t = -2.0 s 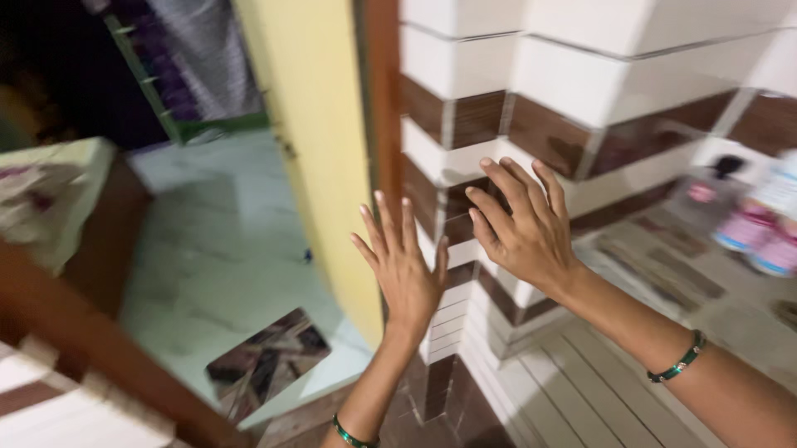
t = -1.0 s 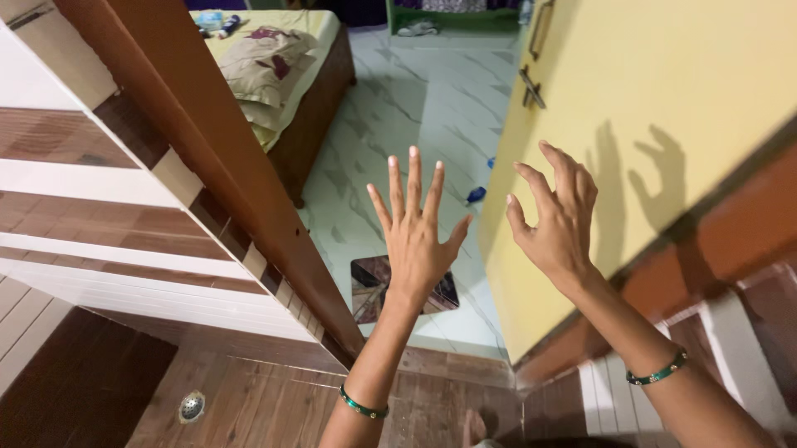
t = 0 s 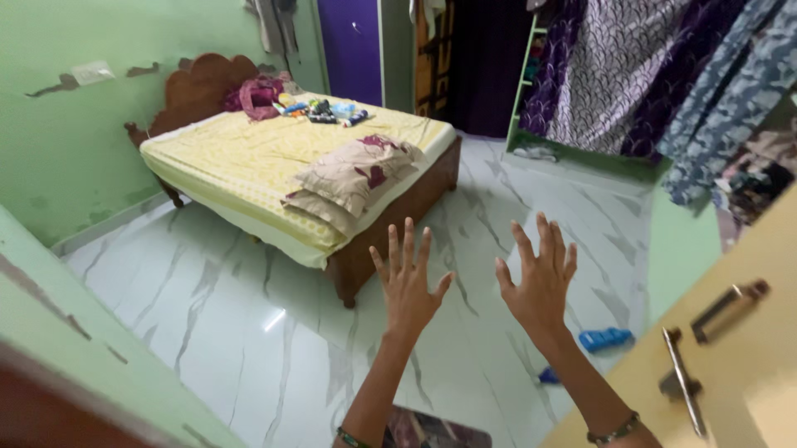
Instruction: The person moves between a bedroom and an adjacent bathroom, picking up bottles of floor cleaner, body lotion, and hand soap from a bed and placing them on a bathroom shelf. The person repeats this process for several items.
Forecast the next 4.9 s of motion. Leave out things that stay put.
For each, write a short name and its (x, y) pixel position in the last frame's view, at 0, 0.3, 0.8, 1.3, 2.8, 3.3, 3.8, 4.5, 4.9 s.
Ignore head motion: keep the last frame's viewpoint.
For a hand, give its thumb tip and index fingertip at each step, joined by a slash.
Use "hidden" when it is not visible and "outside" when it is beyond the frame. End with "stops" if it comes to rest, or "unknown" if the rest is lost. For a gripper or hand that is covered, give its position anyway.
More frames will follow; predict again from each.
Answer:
left hand: (451, 275)/(427, 229) (440, 233)/(422, 197) (435, 190)/(422, 161) (442, 153)/(430, 128) (491, 61)/(482, 49) (489, 44)/(480, 34) (479, 37)/(471, 27) (436, 33)/(428, 26) (414, 34)/(406, 27)
right hand: (500, 263)/(515, 226) (482, 219)/(495, 190) (461, 180)/(468, 159) (458, 145)/(464, 127) (495, 58)/(500, 48) (497, 43)/(502, 34) (484, 34)/(486, 25) (437, 31)/(435, 23) (413, 31)/(410, 23)

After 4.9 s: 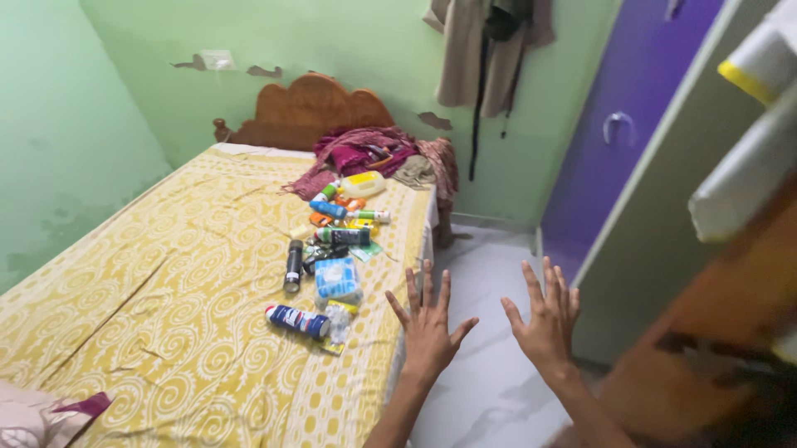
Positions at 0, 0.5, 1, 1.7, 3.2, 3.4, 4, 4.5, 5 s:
yellow Kleen floor cleaner bottle: (362, 185) (362, 185) (362, 185) (362, 185) (366, 178) (355, 183) (342, 191) (331, 228) (349, 315)
left hand: (478, 320)/(444, 270) (475, 213)/(445, 183) (419, 174)/(391, 152) (376, 153)/(352, 134) (374, 161)/(351, 151) (374, 162)/(349, 161) (348, 159)/(344, 167) (364, 181)/(359, 195) (411, 237)/(394, 266)
right hand: (503, 300)/(526, 262) (482, 201)/(491, 172) (427, 154)/(428, 129) (386, 139)/(382, 122) (379, 164)/(372, 159) (373, 164)/(366, 159) (366, 150)/(349, 159) (357, 180)/(342, 192) (364, 249)/(352, 273)

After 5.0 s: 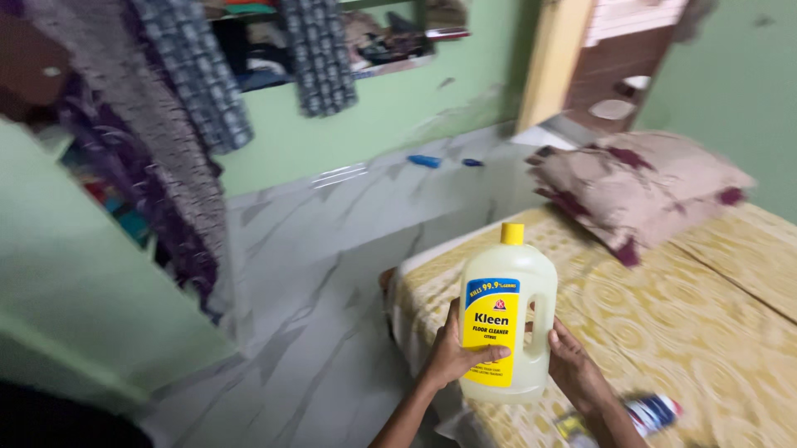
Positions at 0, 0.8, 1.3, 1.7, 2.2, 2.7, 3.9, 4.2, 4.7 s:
yellow Kleen floor cleaner bottle: (507, 317) (328, 171) (300, 121) (357, 91) (412, 63) (470, 41) outside outside outside
left hand: (507, 351)/(482, 302) (292, 158)/(301, 160) (287, 112)/(280, 106) (341, 81)/(339, 74) (398, 52)/(398, 46) (455, 28)/(459, 22) outside outside outside
right hand: (550, 331)/(532, 310) (349, 160)/(340, 162) (314, 111)/(310, 115) (363, 91)/(368, 92) (406, 64)/(415, 64) (460, 42)/(469, 42) outside outside outside

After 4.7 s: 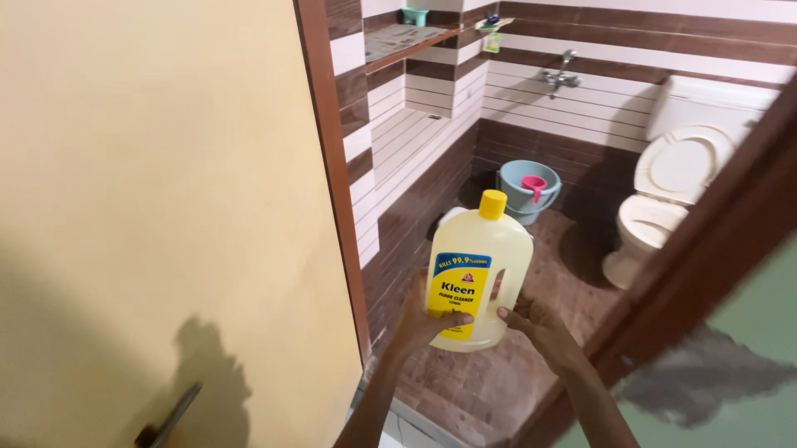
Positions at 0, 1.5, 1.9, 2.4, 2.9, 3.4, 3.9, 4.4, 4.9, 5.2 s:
yellow Kleen floor cleaner bottle: (477, 276) outside outside outside outside stops
left hand: (473, 316)/(443, 270) (476, 34)/(464, 20) (450, 18)/(433, 9) (439, 21)/(419, 25) (440, 22)/(419, 25) (440, 21)/(420, 24) (448, 7)/(431, 5) (443, 23)/(431, 22) (443, 24)/(430, 23) (439, 18)/(425, 11)
right hand: (500, 311)/(492, 294) (492, 37)/(490, 35) (480, 3)/(482, 1) outside (453, 1)/outside (454, 4)/outside (450, 18)/(457, 11) (451, 19)/(457, 12) (456, 13)/(463, 7) (451, 1)/outside

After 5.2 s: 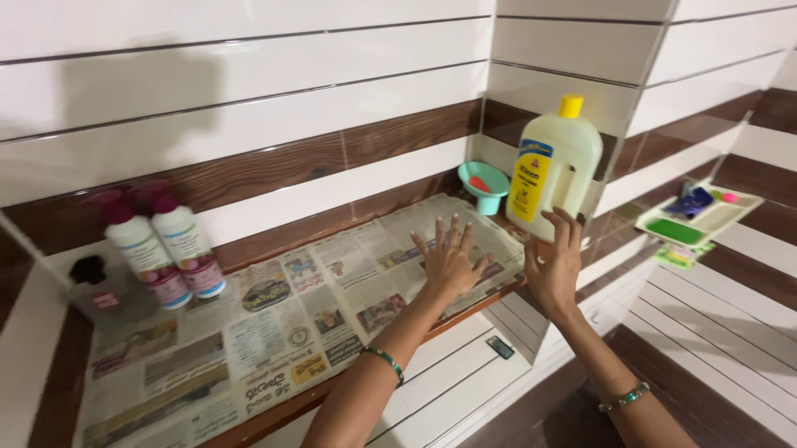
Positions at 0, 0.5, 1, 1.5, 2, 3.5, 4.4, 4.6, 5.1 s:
left hand: (493, 256)/(470, 222) (349, 301)/(299, 263) outside unknown
right hand: (530, 239)/(547, 214) (364, 269)/(373, 220) outside unknown

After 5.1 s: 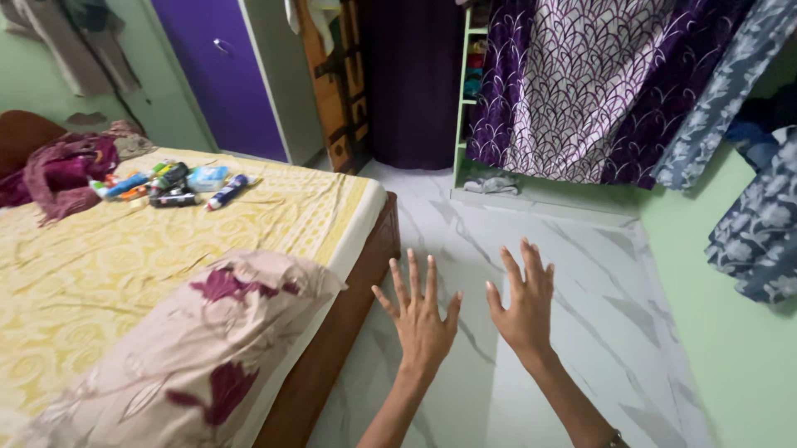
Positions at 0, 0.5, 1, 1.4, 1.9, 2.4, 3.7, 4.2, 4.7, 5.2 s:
left hand: (458, 294)/(429, 258) (424, 163)/(406, 145) (445, 98)/(433, 83) (434, 66)/(422, 54) (392, 42)/(381, 34) (361, 36)/(349, 29) (236, 55)/(223, 51) (194, 63)/(181, 59) (149, 81)/(137, 79) (141, 99)/(130, 96)
right hand: (489, 285)/(504, 248) (454, 154)/(463, 127) (460, 95)/(467, 75) (445, 60)/(449, 42) (400, 39)/(400, 25) (365, 33)/(363, 20) (234, 54)/(225, 44) (187, 60)/(176, 50) (145, 75)/(131, 67) (128, 115)/(113, 110)

